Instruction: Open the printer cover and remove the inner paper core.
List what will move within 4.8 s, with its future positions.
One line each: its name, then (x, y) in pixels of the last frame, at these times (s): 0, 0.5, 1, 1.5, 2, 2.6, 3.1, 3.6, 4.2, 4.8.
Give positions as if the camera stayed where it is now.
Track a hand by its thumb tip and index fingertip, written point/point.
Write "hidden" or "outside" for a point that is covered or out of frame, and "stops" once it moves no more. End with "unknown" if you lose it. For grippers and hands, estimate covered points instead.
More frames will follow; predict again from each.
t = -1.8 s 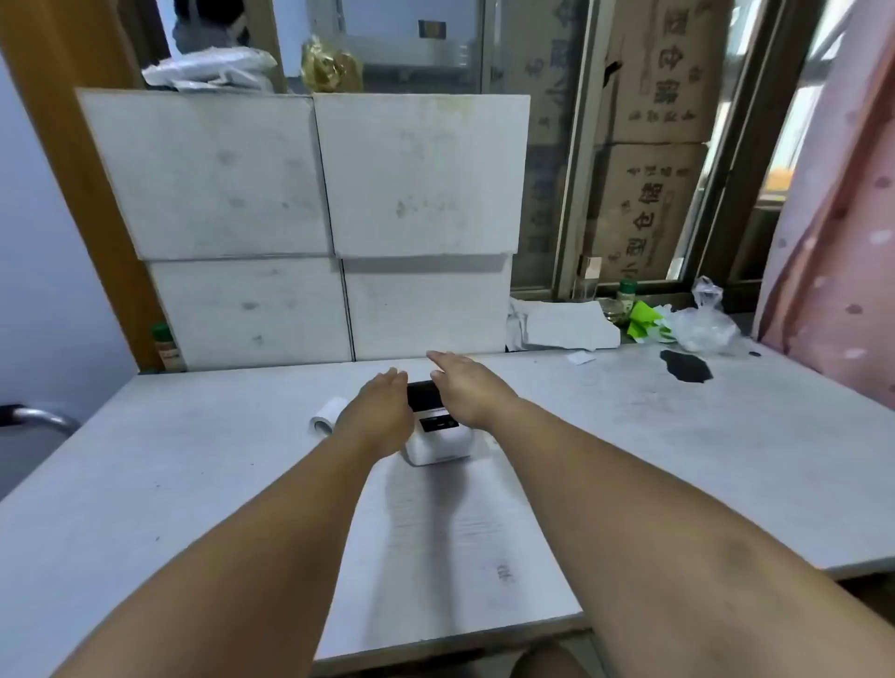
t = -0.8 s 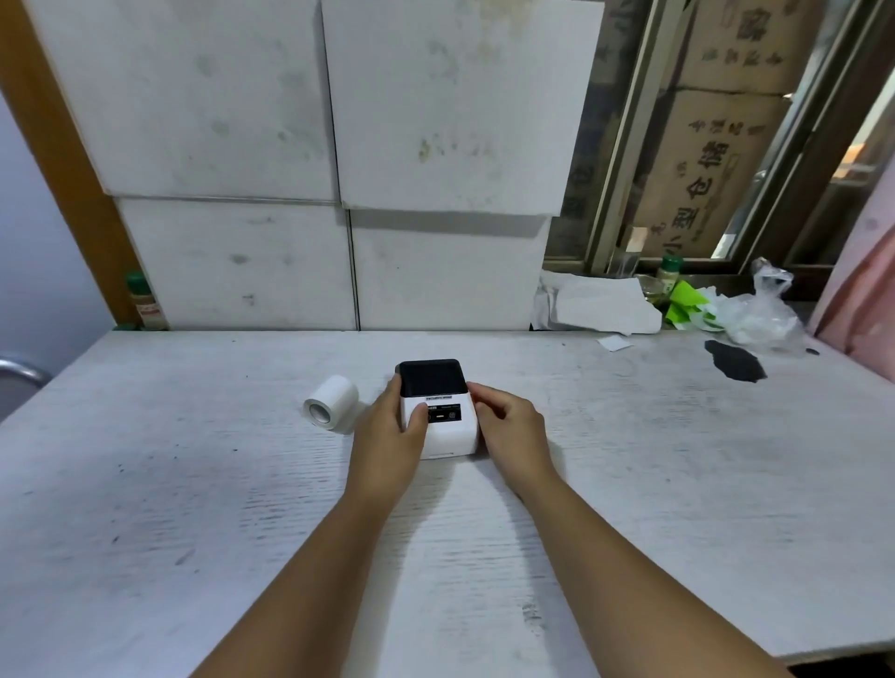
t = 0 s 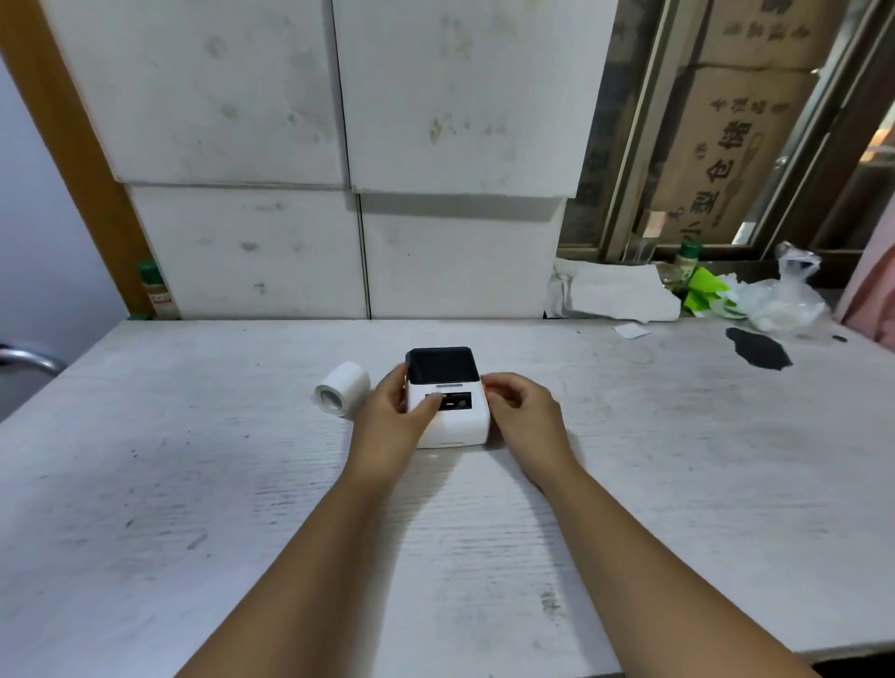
white label printer with black cover: (447, 398) (455, 414) (455, 418) (453, 419) (452, 420) (461, 432) (466, 440) stops
left hand: (439, 396)/(440, 369) (425, 378)/(407, 365) (461, 413)/(438, 372) (450, 412)/(381, 342) (449, 406)/(386, 348) (441, 360)/(409, 358) (431, 367)/(429, 375) (436, 383)/(449, 389) (433, 385)/(442, 419) (431, 377)/(443, 420)
right hand: (491, 393)/(477, 382) (494, 392)/(470, 373) (491, 403)/(485, 348) (497, 424)/(479, 357) (492, 420)/(485, 355) (492, 402)/(472, 394) (481, 402)/(464, 355) (481, 401)/(461, 370) (476, 405)/(468, 420) (460, 411)/(455, 424)

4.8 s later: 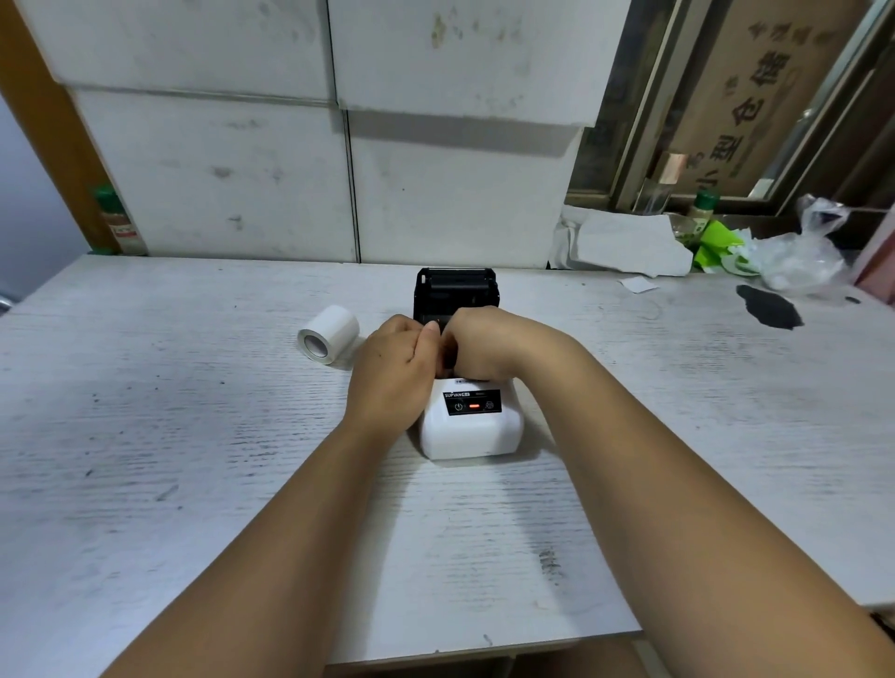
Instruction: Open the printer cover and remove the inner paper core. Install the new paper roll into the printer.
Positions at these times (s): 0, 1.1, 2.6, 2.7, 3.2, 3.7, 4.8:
white paper roll: (327, 334) (327, 334) (340, 328) (342, 327) (399, 297) (442, 324) (447, 328)
small white paper core: hidden (532, 318) hidden hidden hidden (563, 347) (563, 347)
left hand: (427, 323)/(439, 369) (453, 333)/(462, 368) (353, 337)/(317, 306) (356, 335)/(321, 306) (380, 281)/(409, 290) (433, 311)/(446, 318) (446, 315)/(431, 321)
right hand: (457, 361)/(452, 375) (529, 317)/(532, 309) (475, 336)/(472, 352) (476, 337)/(471, 351) (471, 330)/(473, 306) (450, 335)/(453, 305) (473, 347)/(462, 309)

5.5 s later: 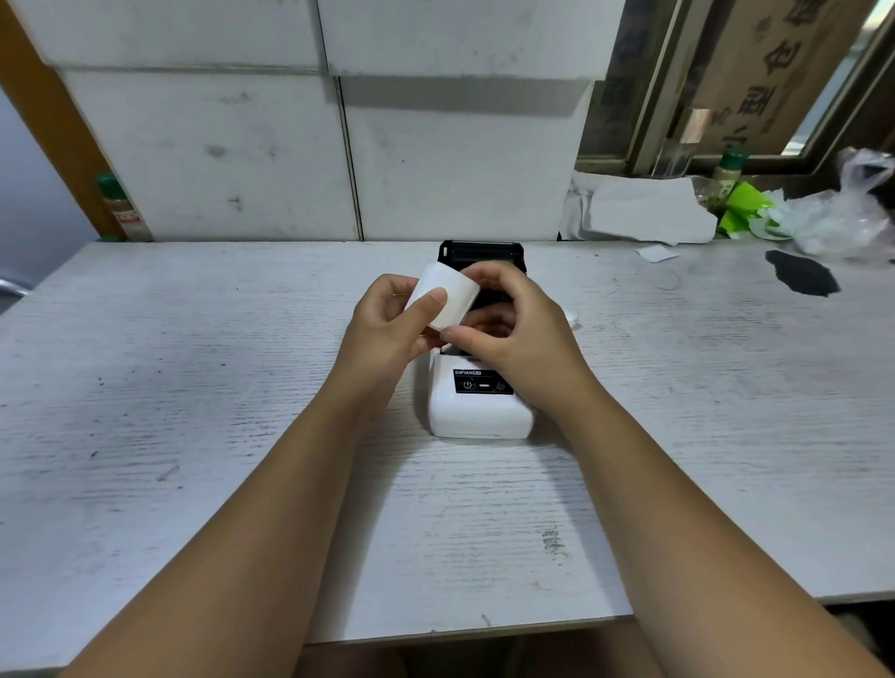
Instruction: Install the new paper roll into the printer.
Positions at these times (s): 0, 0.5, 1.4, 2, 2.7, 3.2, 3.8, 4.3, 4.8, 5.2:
white label printer with black cover: (480, 372) (480, 372) (480, 372) (482, 372) (485, 370) (488, 371) (498, 371) (493, 371) (485, 368) (484, 368)
white paper roll: (442, 296) (451, 300) (446, 295) (476, 318) (480, 323) (490, 333) (493, 341) (484, 340) (481, 336) (475, 337)
left hand: (440, 292)/(433, 295) (432, 290)/(426, 282) (452, 290)/(454, 289) (487, 326)/(484, 307) (482, 321)/(481, 311) (500, 324)/(476, 332) (490, 334)/(491, 348) (493, 338)/(477, 337) (477, 329)/(474, 336) (479, 329)/(472, 319)
right hand: (442, 331)/(456, 277) (438, 334)/(452, 272) (489, 325)/(483, 251) (489, 336)/(483, 335) (506, 342)/(490, 323) (500, 341)/(487, 322) (510, 340)/(493, 321) (501, 331)/(482, 320) (494, 305)/(478, 316) (490, 328)/(475, 316)

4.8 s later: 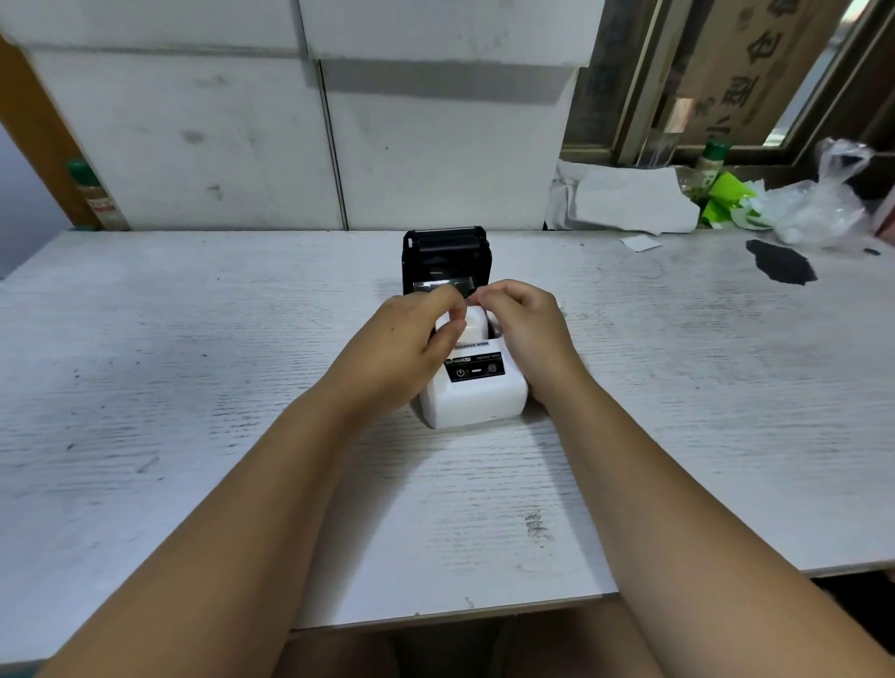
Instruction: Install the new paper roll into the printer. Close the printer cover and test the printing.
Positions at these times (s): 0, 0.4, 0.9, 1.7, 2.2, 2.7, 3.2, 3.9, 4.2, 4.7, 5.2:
left hand: (461, 317)/(458, 324) (463, 317)/(456, 307) (458, 310)/(462, 307) (459, 306)/(462, 308) (448, 300)/(471, 308) (437, 302)/(452, 300) (429, 298)/(440, 310) (426, 305)/(429, 276) (408, 243)/(382, 213) (484, 348)/(444, 241) (492, 351)/(483, 293)
right hand: (479, 294)/(463, 305) (475, 317)/(460, 305) (468, 331)/(466, 340) (468, 318)/(474, 333) (476, 294)/(477, 310) (478, 281)/(479, 297) (481, 276)/(479, 290) (476, 277)/(473, 296) (476, 278)/(471, 294) (481, 286)/(480, 297) (474, 290)/(473, 306)

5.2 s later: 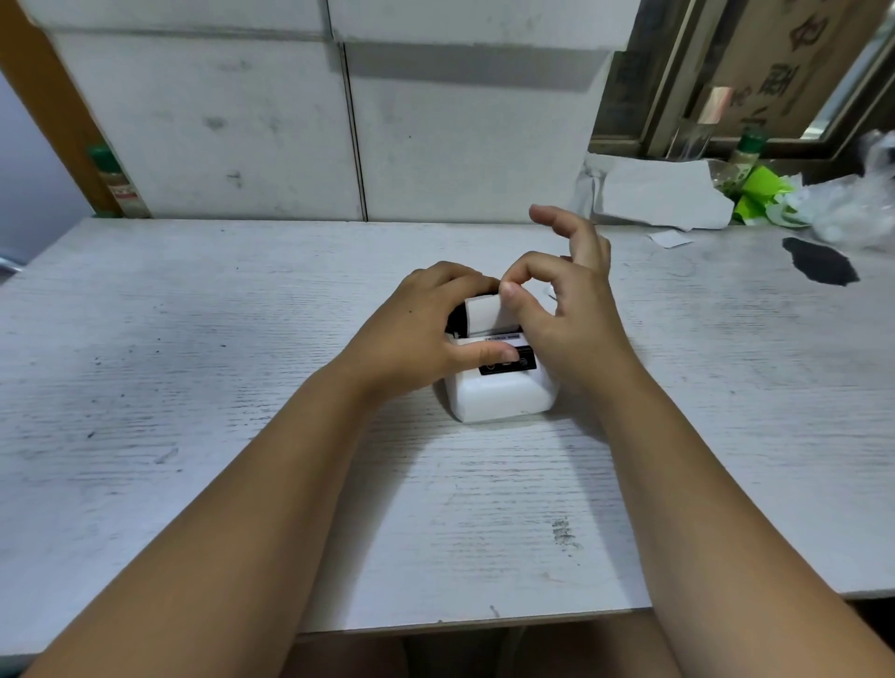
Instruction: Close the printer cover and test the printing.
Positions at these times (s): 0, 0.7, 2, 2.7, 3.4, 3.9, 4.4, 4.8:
white label printer with black cover: (498, 352) (498, 355) (500, 357) (500, 355) (483, 336) stops
left hand: (521, 349)/(509, 288) (522, 365)/(518, 285) (522, 362)/(523, 270) (512, 357)/(495, 266) (473, 315)/(452, 254) (467, 332)/(449, 255) stops
right hand: (501, 285)/(500, 301) (500, 298)/(499, 311) (503, 287)/(486, 276) (510, 290)/(494, 276) (509, 333)/(490, 267) (505, 346)/(482, 273) (502, 347)/(480, 273) (498, 346)/(478, 273)

